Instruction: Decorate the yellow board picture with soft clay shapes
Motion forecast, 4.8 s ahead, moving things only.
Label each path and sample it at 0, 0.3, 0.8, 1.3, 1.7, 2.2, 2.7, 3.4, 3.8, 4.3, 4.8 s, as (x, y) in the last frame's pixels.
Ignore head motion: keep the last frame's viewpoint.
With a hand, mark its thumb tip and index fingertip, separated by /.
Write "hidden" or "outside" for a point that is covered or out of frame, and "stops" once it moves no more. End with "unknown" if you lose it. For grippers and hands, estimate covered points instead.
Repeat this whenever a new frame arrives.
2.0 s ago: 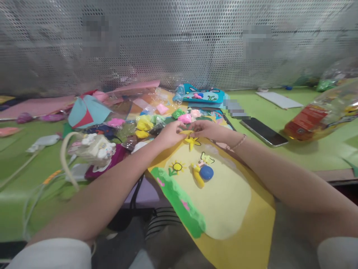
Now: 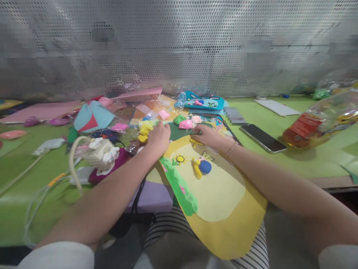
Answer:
yellow board with clay picture: (214, 187) (214, 187) (214, 187) (214, 187) (214, 187) (214, 187) (214, 187) (214, 188) (218, 194) stops
black clay in clear plastic bag: (161, 124) (179, 129) (184, 130) (186, 133) (188, 134) (188, 134) (177, 125) (160, 134) stops
left hand: (165, 138)/(166, 131) (178, 134)/(178, 119) (181, 135)/(187, 121) (183, 137)/(189, 123) (186, 139)/(192, 126) (185, 140)/(192, 127) (172, 131)/(178, 121) (182, 139)/(185, 135) (187, 143)/(188, 133) (189, 142)/(185, 144) (188, 142)/(184, 144)
right hand: (193, 136)/(193, 134) (194, 132)/(190, 128) (194, 128)/(189, 127) (193, 132)/(190, 134) (194, 131)/(194, 134) (195, 130)/(197, 135) (197, 123)/(197, 125) (193, 128)/(195, 128) (193, 133)/(197, 130) (193, 131)/(193, 127) (193, 133)/(192, 128)

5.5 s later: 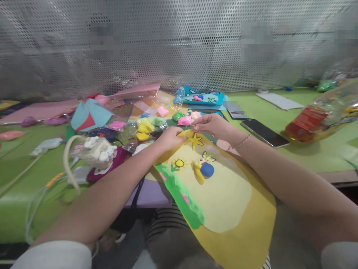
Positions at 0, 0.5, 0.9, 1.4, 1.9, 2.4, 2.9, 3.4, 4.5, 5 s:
left hand: (188, 139)/(183, 141) (187, 140)/(183, 141) (188, 140)/(184, 142) (188, 140)/(185, 141) (190, 139)/(189, 139) stops
right hand: (193, 130)/(192, 125) (194, 126)/(191, 122) (193, 129)/(194, 124) (194, 129)/(193, 123) (191, 133)/(191, 128) (191, 136)/(188, 132) (191, 137)/(188, 133) (191, 136)/(188, 133) (191, 135)/(189, 136) (190, 130)/(189, 136)

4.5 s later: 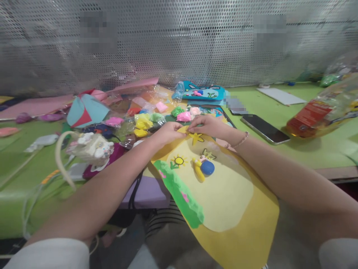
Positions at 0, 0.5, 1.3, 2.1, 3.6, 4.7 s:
right hand: (189, 131)/(188, 133) (188, 126)/(188, 133) (190, 128)/(189, 134) (195, 134)/(184, 136) (187, 132)/(182, 130) (188, 134)/(181, 126)

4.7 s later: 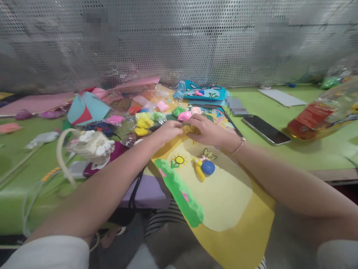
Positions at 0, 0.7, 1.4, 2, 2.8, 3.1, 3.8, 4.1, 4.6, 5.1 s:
yellow board with clay picture: (216, 190) (216, 189) (216, 189) (216, 189) (216, 189) (213, 185) (210, 181) stops
left hand: (182, 134)/(185, 133) (183, 134)/(186, 129) (182, 133)/(185, 131) (182, 134)/(186, 131) (182, 134)/(187, 131) (179, 133)/(185, 130) (166, 131)/(165, 124) (164, 130)/(164, 123) (188, 138)/(194, 133) (192, 141)/(190, 136)
right hand: (189, 134)/(182, 126) (198, 130)/(189, 134) (189, 133)/(189, 134) (190, 135)/(194, 133) (203, 129)/(192, 132) (204, 127)/(189, 128) (205, 128)/(195, 126) (196, 133)/(202, 133) (198, 133)/(196, 132) (197, 139)/(197, 135)

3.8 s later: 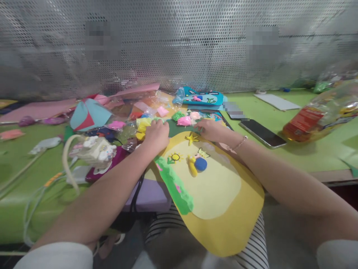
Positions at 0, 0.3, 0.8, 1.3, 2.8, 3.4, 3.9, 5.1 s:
left hand: (166, 136)/(165, 129) (164, 135)/(164, 128) (188, 142)/(193, 137) (191, 145)/(189, 140) (190, 144)/(192, 137) (189, 145)/(192, 136) (167, 131)/(169, 125) (166, 135)/(166, 132)
right hand: (204, 132)/(195, 131) (195, 137)/(201, 137) (197, 137)/(196, 137) (196, 143)/(196, 139) (197, 143)/(204, 146) (200, 139)/(202, 143) unknown

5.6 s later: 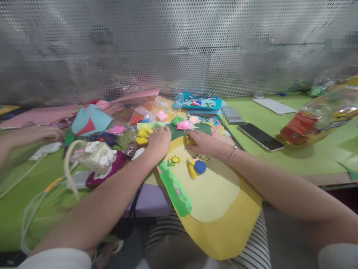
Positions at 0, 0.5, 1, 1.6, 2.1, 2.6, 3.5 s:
black clay in clear plastic bag: (164, 129) (182, 133) (183, 133) (186, 136) (186, 136) (186, 136) (177, 124)
left hand: (165, 138)/(166, 132) (182, 138)/(185, 121) (182, 138)/(188, 123) (187, 141)/(190, 125) (186, 138)/(191, 123) (189, 140)/(192, 126) (172, 138)/(181, 125)
right hand: (186, 147)/(186, 138) (192, 130)/(186, 131) (190, 134)/(184, 133) (189, 132)/(189, 136) (190, 131)/(188, 134) (191, 131)/(194, 137) (192, 124)/(191, 120)

